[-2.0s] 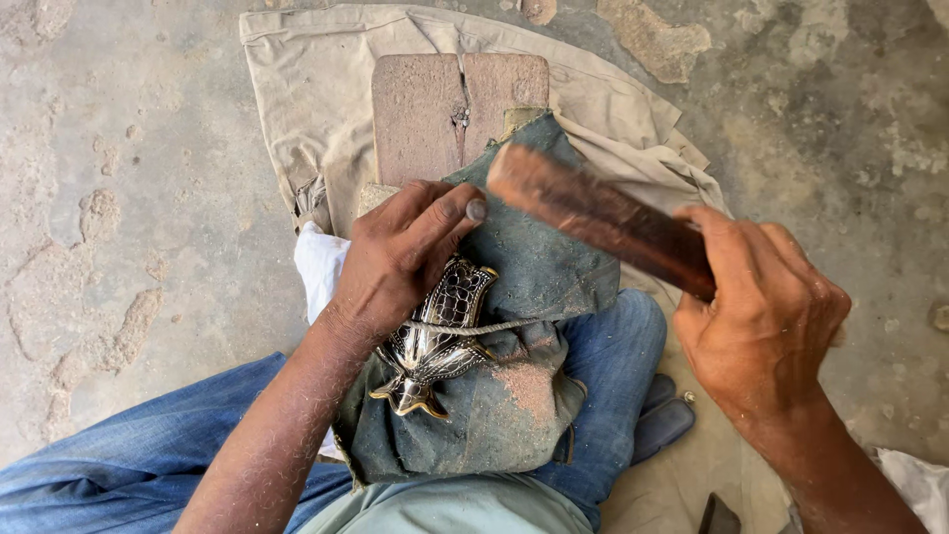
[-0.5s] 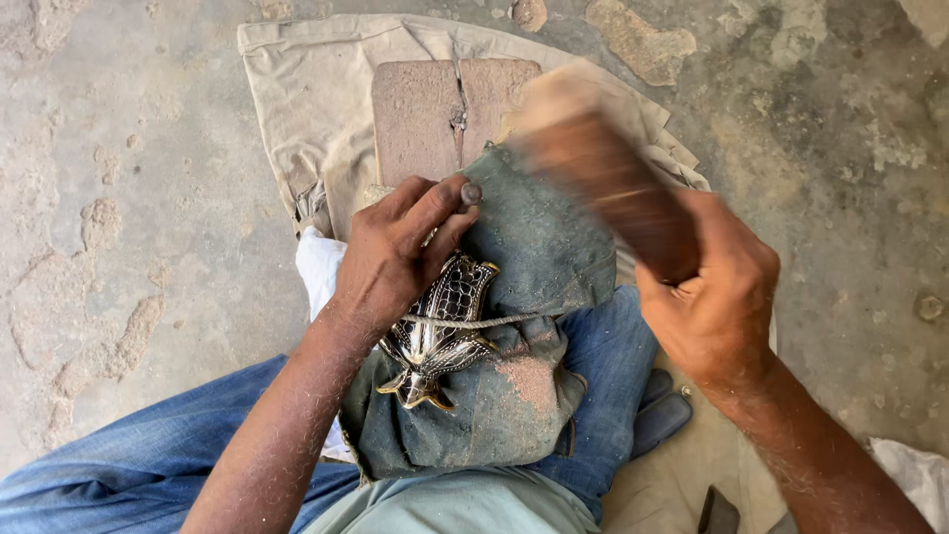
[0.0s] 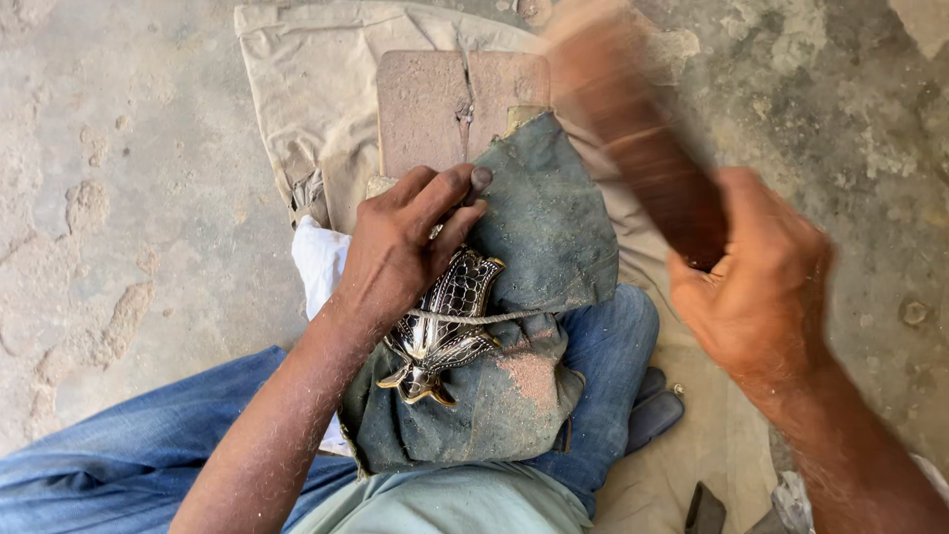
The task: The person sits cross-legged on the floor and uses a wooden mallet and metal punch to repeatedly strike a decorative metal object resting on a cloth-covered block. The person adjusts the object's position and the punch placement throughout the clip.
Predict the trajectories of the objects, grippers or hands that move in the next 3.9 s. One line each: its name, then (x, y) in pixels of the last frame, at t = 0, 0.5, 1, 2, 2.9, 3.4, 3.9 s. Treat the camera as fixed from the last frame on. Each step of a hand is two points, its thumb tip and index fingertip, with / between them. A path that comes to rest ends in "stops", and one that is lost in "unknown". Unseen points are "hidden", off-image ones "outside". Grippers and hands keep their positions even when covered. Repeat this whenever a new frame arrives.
flat wooden mallet stick: (660, 160) (622, 200) (632, 164) (649, 150) (784, 89) (620, 164) (599, 298)
metal punch: (477, 182) (473, 186) (468, 176) (473, 177) (455, 177) (459, 184) (416, 326)
engraved black and brass ornament: (448, 309) (448, 309) (448, 309) (448, 309) (448, 309) (448, 309) (445, 289)
left hand: (477, 216)/(476, 179) (481, 211)/(478, 174) (478, 208)/(474, 161) (471, 215)/(466, 165) (471, 211)/(448, 177) (467, 213)/(462, 163) (423, 331)/(419, 303)
right hand: (673, 243)/(696, 198) (693, 247)/(690, 210) (687, 225)/(702, 202) (685, 220)/(695, 180) (715, 177)/(742, 126) (713, 217)/(700, 168) (508, 420)/(528, 351)

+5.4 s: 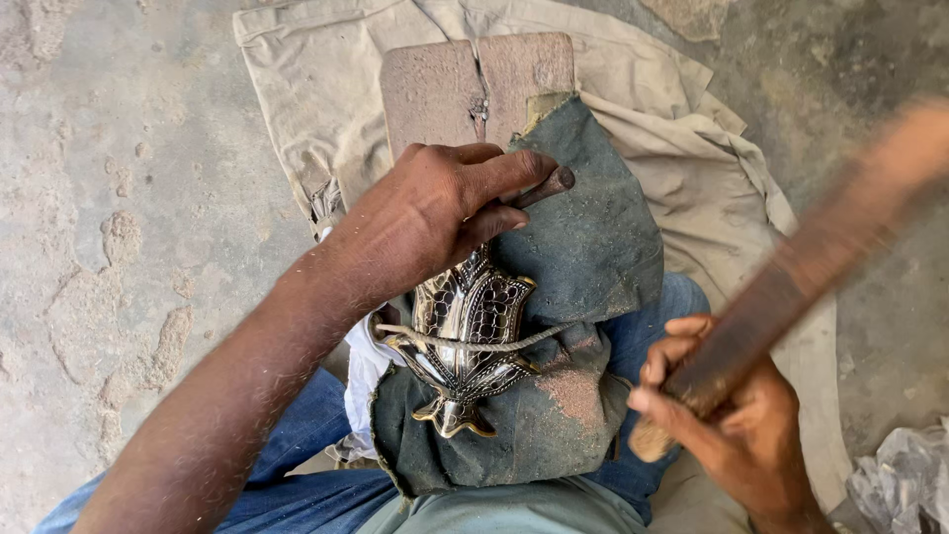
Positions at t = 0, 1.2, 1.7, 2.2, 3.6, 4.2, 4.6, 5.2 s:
flat wooden mallet stick: (778, 304) (698, 300) (833, 276) (713, 285) (816, 278) (718, 263) (716, 232) (546, 300)
metal punch: (540, 191) (559, 222) (553, 223) (550, 223) (541, 215) (524, 211) (471, 185) (382, 329)
engraved black and brass ornament: (469, 314) (469, 314) (469, 314) (469, 314) (469, 314) (469, 314) (469, 314) (441, 319)
left hand: (528, 227)/(557, 171) (530, 236)/(572, 201) (520, 249)/(570, 209) (518, 235)/(567, 198) (510, 222)/(552, 191) (495, 210)/(529, 199) (481, 206)/(487, 168) (387, 361)/(391, 326)
right hand: (651, 395)/(683, 327) (681, 353)/(725, 342) (695, 335)/(735, 329) (705, 338)/(741, 318) (740, 309)/(775, 301) (749, 301)/(803, 276) (747, 296)/(782, 253) (527, 372)/(540, 337)

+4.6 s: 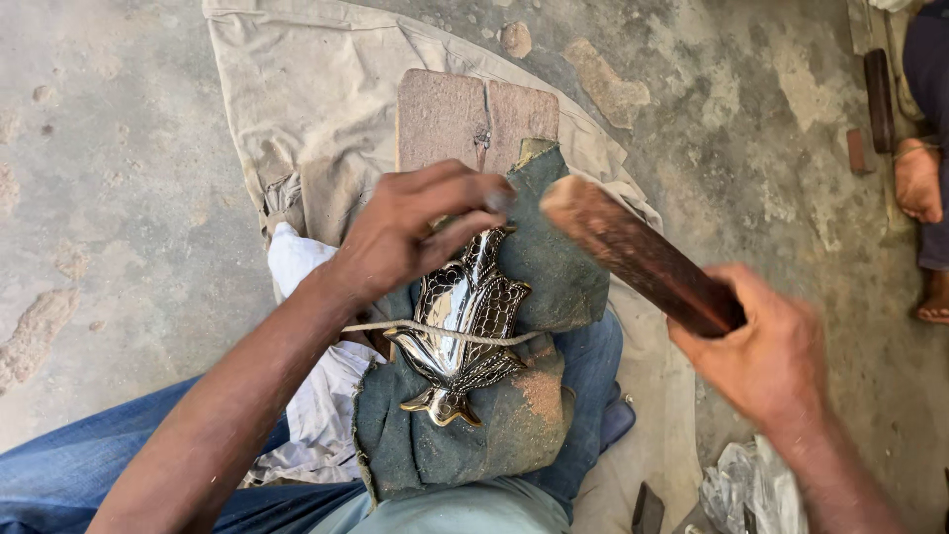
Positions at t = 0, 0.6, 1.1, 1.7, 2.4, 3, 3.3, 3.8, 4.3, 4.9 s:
flat wooden mallet stick: (660, 270) (520, 315) (526, 311) (720, 296) (675, 327) (722, 339) (686, 311) (628, 323) (685, 298) (634, 303)
metal punch: (497, 203) (360, 331) (399, 345) (487, 239) (533, 285) (535, 291) (535, 290) (531, 287) (530, 278) (524, 270)
engraved black and brass ornament: (464, 309) (432, 324) (455, 326) (461, 331) stops
left hand: (503, 222)/(514, 191) (363, 364)/(369, 329) (403, 381)/(411, 342) (486, 282)/(493, 237) (515, 312)/(558, 273) (516, 317)/(562, 276) (511, 316)/(555, 279) (506, 315)/(551, 272) (508, 310)/(550, 270) (504, 305)/(545, 263)
right hand: (679, 321)/(706, 290) (497, 380)/(511, 348) (501, 368)/(511, 345) (620, 375)/(648, 312) (622, 382)/(642, 353) (634, 358)/(653, 331) (631, 363)/(641, 331) (629, 363)/(639, 340) (634, 347)/(648, 324) (650, 336)/(660, 302)

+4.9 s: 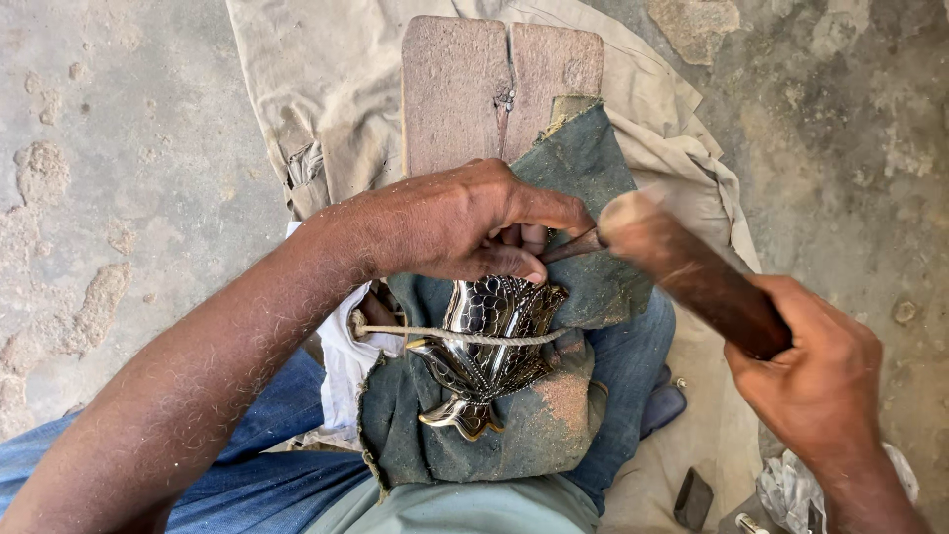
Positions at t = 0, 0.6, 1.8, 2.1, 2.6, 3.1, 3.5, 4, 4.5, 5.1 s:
flat wooden mallet stick: (709, 285) (836, 237) (853, 238) (761, 151) (722, 227) (846, 123) (729, 196) (915, 210) (801, 168) (774, 211)
metal punch: (572, 248) (570, 239) (516, 181) (524, 189) (528, 212) (518, 179) (513, 221) (492, 139) (515, 174) (538, 184)
left hand: (545, 288)/(599, 239) (544, 284)/(596, 229) (510, 232)/(519, 166) (514, 242)/(532, 174) (516, 255)/(546, 196) (515, 229)/(527, 170) (510, 257)/(525, 222) (508, 186)/(498, 138) (525, 208)/(509, 172) (535, 213)/(546, 171)
right hand: (724, 326)/(744, 287) (742, 311)/(768, 269) (751, 297)/(793, 247) (731, 252)/(766, 193) (756, 258)/(771, 220) (761, 244)/(790, 219) (757, 244)/(780, 190) (777, 271)/(829, 211) (945, 254)/(935, 178) (887, 268)/(901, 186)

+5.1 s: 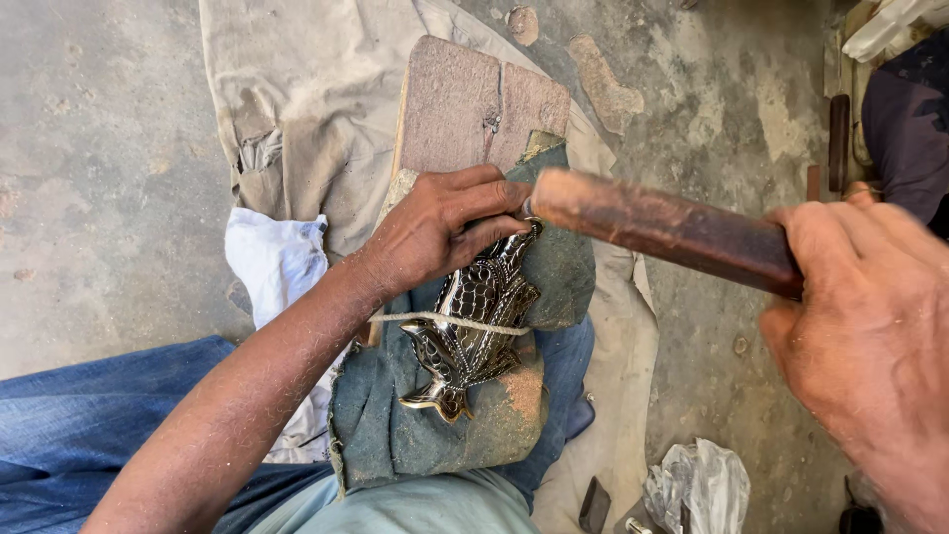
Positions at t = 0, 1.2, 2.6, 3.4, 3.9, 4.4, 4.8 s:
flat wooden mallet stick: (697, 240) (707, 212) (734, 196) (699, 233) (728, 191) (803, 217) (697, 258)
metal punch: (528, 208) (530, 196) (536, 200) (536, 214) (532, 201) (546, 176) (551, 188)
left hand: (524, 231)/(535, 198) (529, 231)/(543, 186) (528, 237)/(551, 183) (525, 247)/(553, 187) (526, 240)/(558, 187) (545, 212)/(541, 173) (545, 218)/(559, 176)
right hand: (765, 280)/(774, 225) (742, 281)/(763, 241) (746, 267)/(766, 231) (747, 270)/(755, 233) (746, 263)/(763, 240) (738, 300)/(764, 283) (755, 308)/(767, 262)

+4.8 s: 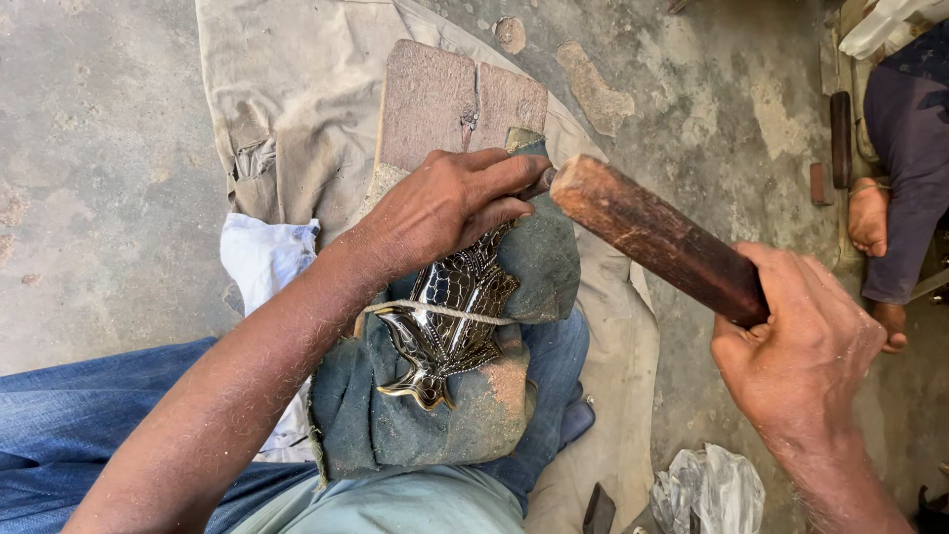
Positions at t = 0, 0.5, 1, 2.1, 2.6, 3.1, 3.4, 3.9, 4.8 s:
flat wooden mallet stick: (679, 252) (680, 236) (686, 226) (688, 216) (837, 168) (759, 162) (806, 153) (675, 182) (659, 180)
metal punch: (537, 185) (533, 190) (533, 185) (524, 190) (520, 194) (509, 182) (507, 182) (480, 168) (480, 192)
left hand: (532, 214)/(544, 174) (527, 215)/(541, 175) (527, 215)/(540, 173) (519, 219)/(534, 179) (516, 219)/(529, 182) (508, 213)/(519, 172) (507, 213)/(513, 176) (495, 197)/(492, 154) (502, 210)/(494, 190)
right hand: (735, 299)/(744, 253) (727, 287)/(743, 244) (739, 270)/(757, 231) (734, 251)/(732, 215) (743, 255)/(771, 221) (747, 230)/(765, 198) (743, 229)/(761, 206) (745, 240)/(753, 198) (751, 199)/(742, 156)

